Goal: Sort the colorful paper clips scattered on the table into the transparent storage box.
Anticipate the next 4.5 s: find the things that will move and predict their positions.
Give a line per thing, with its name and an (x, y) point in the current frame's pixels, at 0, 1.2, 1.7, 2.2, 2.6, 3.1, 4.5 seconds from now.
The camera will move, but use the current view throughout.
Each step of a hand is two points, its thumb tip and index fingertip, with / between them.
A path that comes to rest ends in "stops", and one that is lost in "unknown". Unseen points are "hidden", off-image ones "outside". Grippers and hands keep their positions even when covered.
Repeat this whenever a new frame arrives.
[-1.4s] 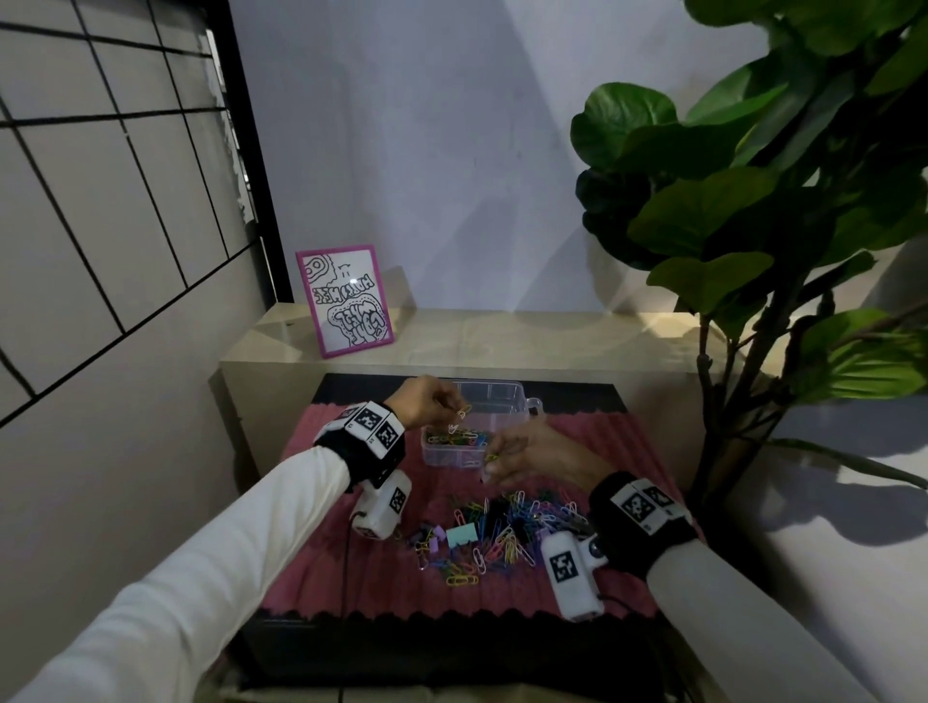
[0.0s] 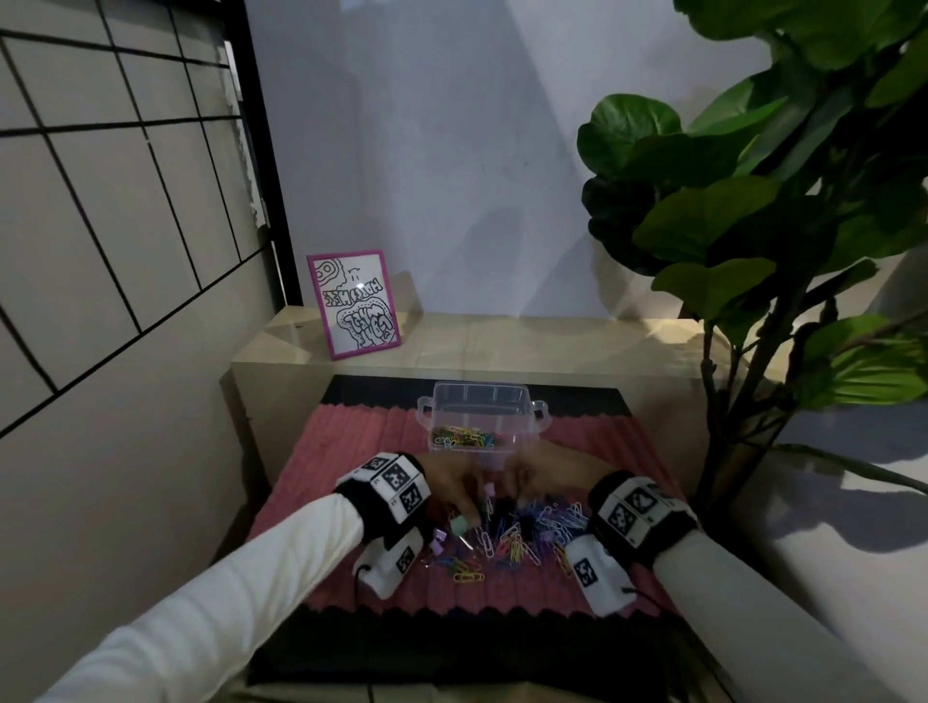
mint green binder clip: (460, 525) (447, 508) stops
left hand: (479, 523)/(483, 505) (409, 441)/(427, 445) (404, 524)/(419, 524) (433, 509)/(435, 504) (469, 565)/(476, 564) (467, 521)/(469, 514) (462, 470)/(482, 471)
right hand: (519, 500)/(510, 494) (504, 405)/(502, 402) (506, 528)/(495, 531) (510, 526)/(510, 516) (514, 481)/(516, 480) (484, 419)/(477, 414) (518, 507)/(514, 499)

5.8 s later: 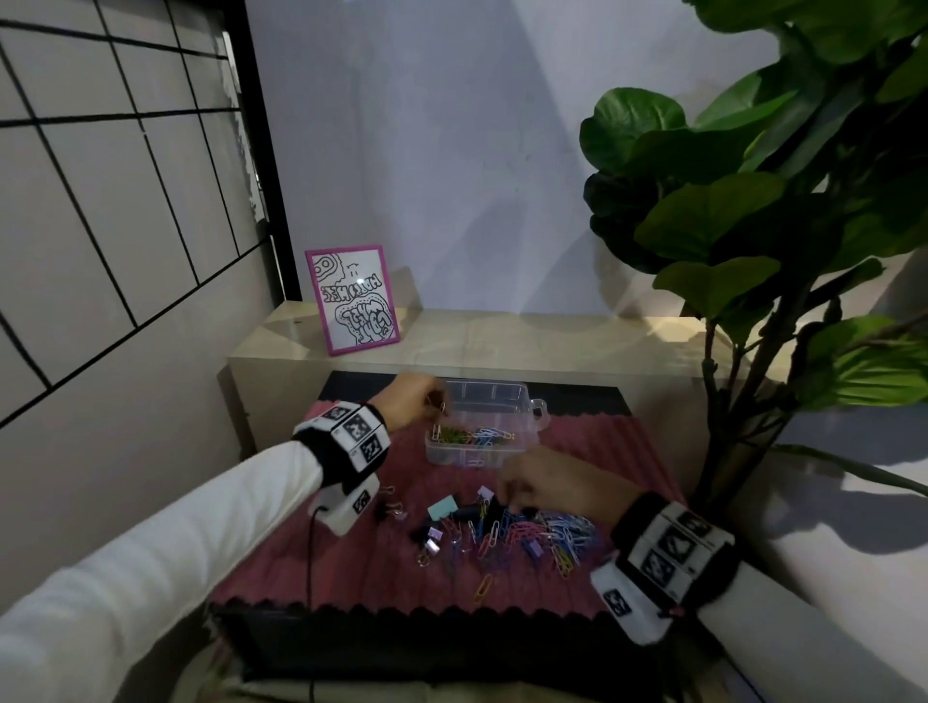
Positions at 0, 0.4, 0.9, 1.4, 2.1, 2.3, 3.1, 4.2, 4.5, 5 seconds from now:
left hand: (438, 417)/(443, 415) (442, 411)/(462, 414) (480, 557)/(505, 534) (493, 555)/(500, 540) (451, 411)/(453, 404) (446, 419)/(453, 418) (429, 519)/(451, 521) (452, 549)/(462, 541) (444, 519)/(452, 520) (472, 503)/(474, 501)
right hand: (511, 504)/(505, 501) (517, 523)/(518, 524) (523, 481)/(515, 477) (487, 395)/(484, 400) (557, 540)/(547, 540) (551, 537)/(548, 541) (490, 404)/(487, 414) (508, 436)/(507, 435) (484, 406)/(475, 405) (521, 551)/(526, 516)

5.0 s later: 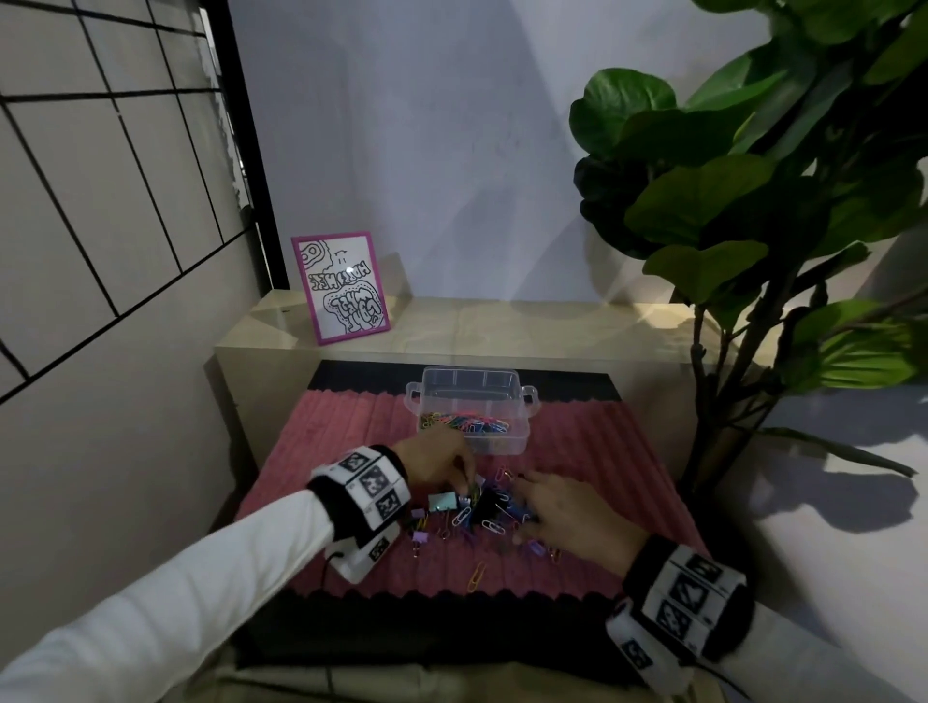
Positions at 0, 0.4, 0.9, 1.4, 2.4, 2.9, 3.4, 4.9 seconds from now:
left hand: (464, 489)/(466, 487) (454, 502)/(455, 495) (470, 485)/(468, 478) (475, 479)/(482, 480) (422, 399)/(435, 390) (415, 494)/(430, 494) (405, 497)/(425, 472) (432, 494)/(440, 485)
right hand: (512, 535)/(517, 501) (531, 493)/(527, 486) (487, 397)/(480, 393) (538, 466)/(537, 473) (505, 414)/(504, 412) (474, 444)/(483, 445) (481, 511)/(480, 492) (499, 505)/(489, 497)

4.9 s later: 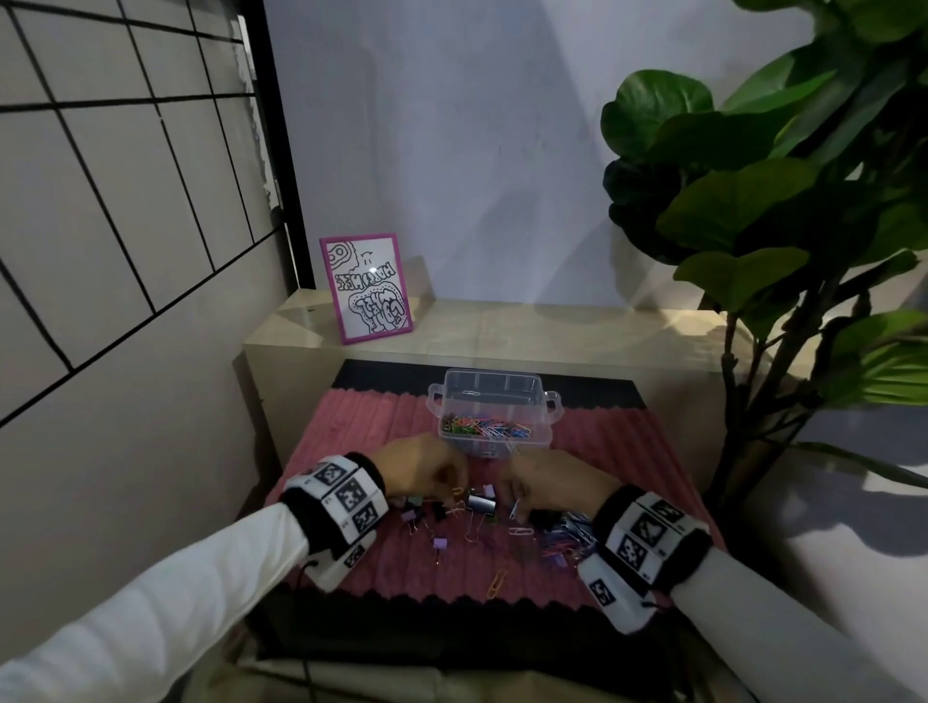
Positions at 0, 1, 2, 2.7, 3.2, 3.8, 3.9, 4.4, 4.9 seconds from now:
transparent plastic storage box: (494, 413) (494, 413) (494, 413) (494, 413) (494, 413) (483, 416) (485, 417) (501, 431) (490, 442)
left hand: (453, 497)/(461, 489) (438, 531)/(436, 538) (461, 488)/(467, 485) (453, 430)/(455, 427) (425, 404)/(444, 406) (431, 422)/(437, 429) (437, 419)/(447, 422) (446, 445)/(451, 449) (439, 446)/(457, 440)
right hand: (520, 511)/(510, 502) (510, 476)/(502, 481) (507, 496)/(506, 500) (509, 461)/(515, 468) (505, 392)/(499, 407) (469, 377)/(472, 378) (478, 383)/(478, 377) (507, 406)/(510, 402) (516, 443)/(505, 448)

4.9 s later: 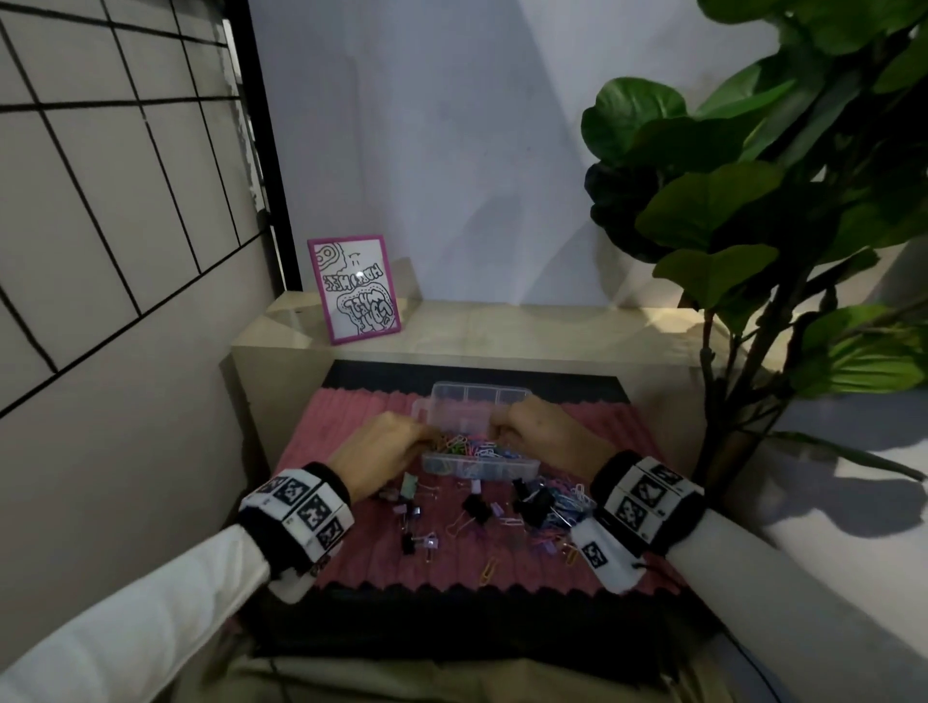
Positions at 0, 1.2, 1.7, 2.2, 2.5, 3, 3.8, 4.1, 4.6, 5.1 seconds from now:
left hand: (430, 440)/(448, 434) (461, 412)/(471, 415) (498, 586)/(499, 558) (539, 531)/(543, 522) (545, 523)/(547, 518) (524, 512)/(528, 508) (447, 429)/(463, 427) (446, 426)/(467, 420) (499, 467)/(516, 473) (537, 532)/(539, 486)
right hand: (505, 436)/(494, 442) (524, 427)/(521, 424) (572, 501)/(569, 504) (571, 562)/(564, 523) (594, 554)/(589, 529) (612, 525)/(605, 516) (513, 418)/(510, 420) (515, 427)/(492, 424) (616, 485)/(600, 472) (580, 533)/(585, 510)

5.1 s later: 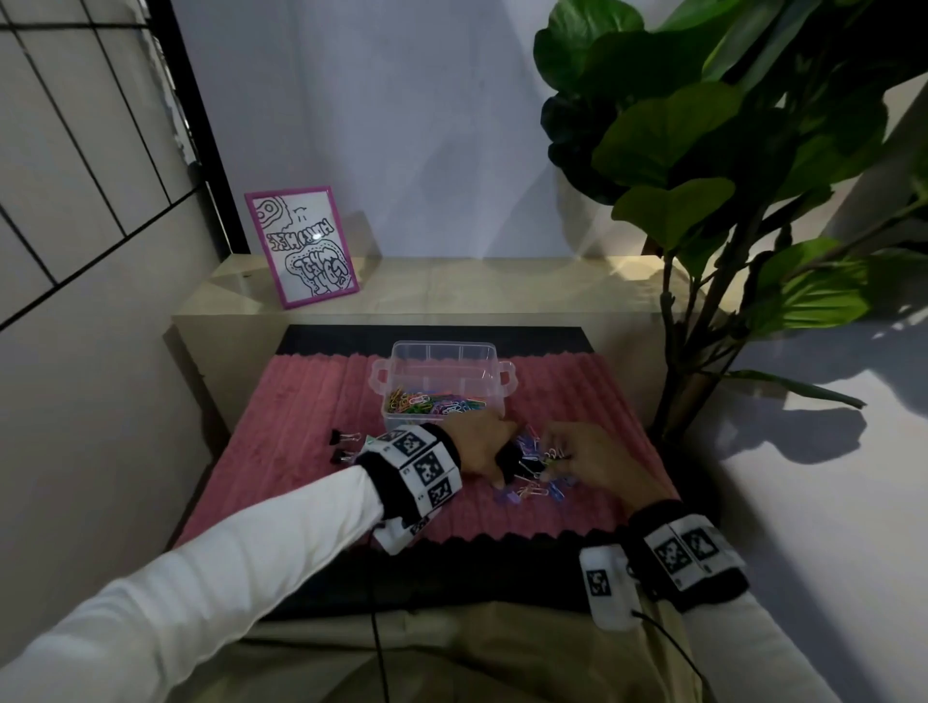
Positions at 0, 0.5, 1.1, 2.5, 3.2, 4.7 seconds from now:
left hand: (501, 483)/(503, 439) (529, 419)/(540, 424) (518, 404)/(526, 404) (534, 423)/(534, 427) (436, 377)/(444, 371) (526, 452)/(532, 445)
right hand: (543, 480)/(548, 458) (556, 441)/(559, 431) (565, 427)/(565, 427) (543, 458)/(541, 440) (536, 418)/(540, 413) (547, 490)/(541, 450)

